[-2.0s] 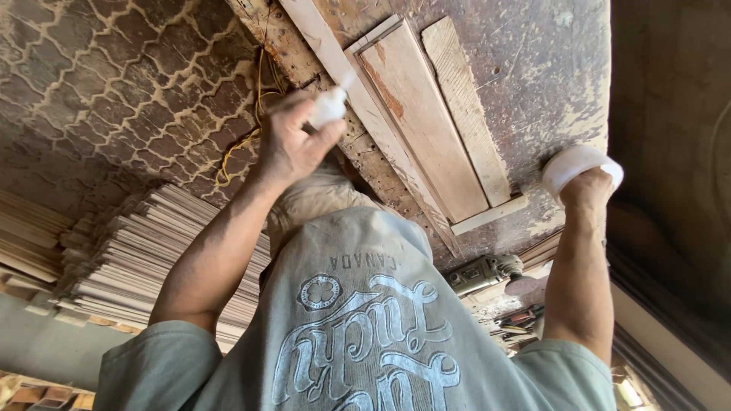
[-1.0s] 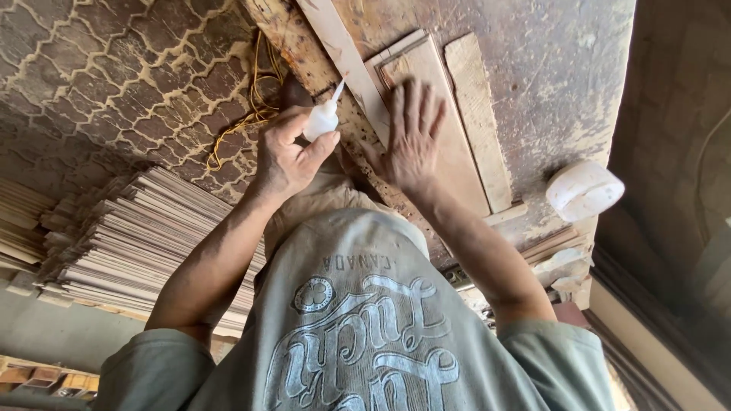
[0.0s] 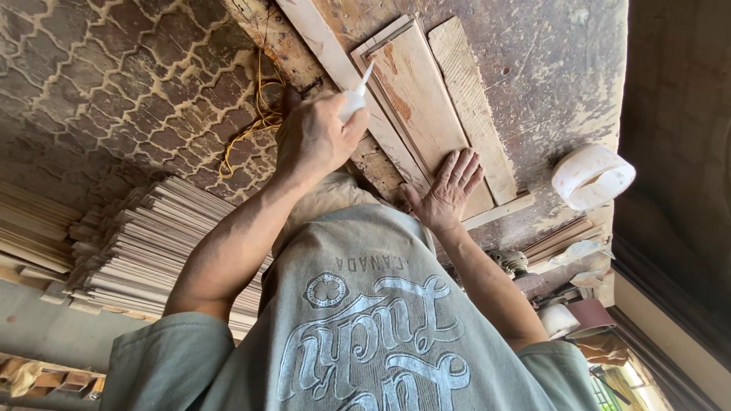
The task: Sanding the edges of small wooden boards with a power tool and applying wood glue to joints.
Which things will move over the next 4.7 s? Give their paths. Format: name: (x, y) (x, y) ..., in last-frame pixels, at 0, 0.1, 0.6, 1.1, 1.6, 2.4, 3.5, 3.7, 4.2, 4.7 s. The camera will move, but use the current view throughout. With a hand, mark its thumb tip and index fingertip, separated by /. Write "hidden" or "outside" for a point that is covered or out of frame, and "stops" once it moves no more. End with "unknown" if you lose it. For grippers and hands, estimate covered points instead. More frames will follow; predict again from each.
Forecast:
small white glue bottle: (353, 102) (350, 106) (353, 108) (378, 138) (409, 151) (487, 315) (524, 318) stops
angle grinder with sanding disc: (503, 264) (503, 264) (503, 264) (503, 264) (503, 264) (503, 264) (461, 267) (438, 237) (301, 90) (353, 34)
left hand: (359, 108)/(350, 123) (356, 110)/(346, 125) (364, 112)/(344, 129) (377, 146)/(361, 152) (381, 156)/(368, 148) (366, 187)/(362, 168) (433, 251)/(413, 222) (422, 201)/(422, 182) (315, 83)/(292, 60) (334, 88)/(300, 31)
right hand: (400, 187)/(456, 152) (399, 187)/(456, 153) (398, 184)/(456, 148) (423, 170)/(458, 147) (407, 185)/(434, 170) (478, 296)/(481, 304) (438, 254)/(429, 235) (389, 239)/(386, 207) (322, 181)/(341, 139) (297, 175)/(308, 129)

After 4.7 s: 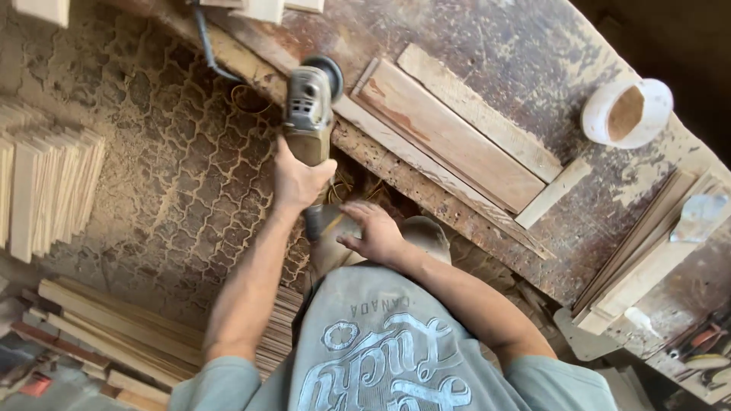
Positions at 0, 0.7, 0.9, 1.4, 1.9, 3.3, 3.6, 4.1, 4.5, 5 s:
angle grinder with sanding disc: (307, 131) (417, 175) (354, 143) (386, 163) (448, 218) (425, 200) (376, 156) (502, 246) (406, 157) (473, 207)
left hand: (337, 166)/(309, 142) (405, 204)/(387, 203) (344, 174)/(347, 179) (368, 197)/(363, 211) (418, 236)/(398, 231) (398, 222)/(382, 224) (351, 182)/(361, 198) (477, 258)/(446, 253) (392, 183)/(386, 192) (452, 226)/(423, 227)
right hand: (342, 238)/(342, 202) (394, 178)/(397, 174) (339, 159)/(348, 149) (361, 182)/(366, 175) (427, 221)/(430, 215) (404, 204)/(406, 200) (357, 172)/(367, 162) (485, 247)/(482, 235) (382, 172)/(385, 164) (452, 208)/(450, 202)

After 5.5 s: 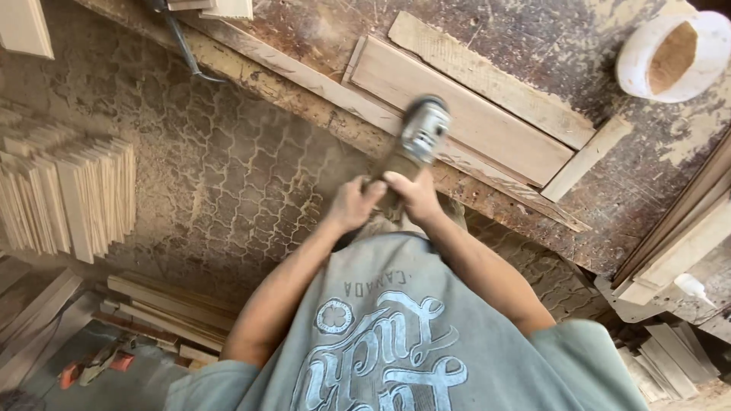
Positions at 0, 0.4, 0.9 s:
angle grinder with sanding disc: (410, 155) (358, 139) (527, 253)
left hand: (388, 185)/(378, 189) (336, 176)/(340, 172) (486, 289)/(467, 241)
right hand: (380, 174)/(383, 163) (337, 167)/(352, 148) (511, 257)/(514, 242)

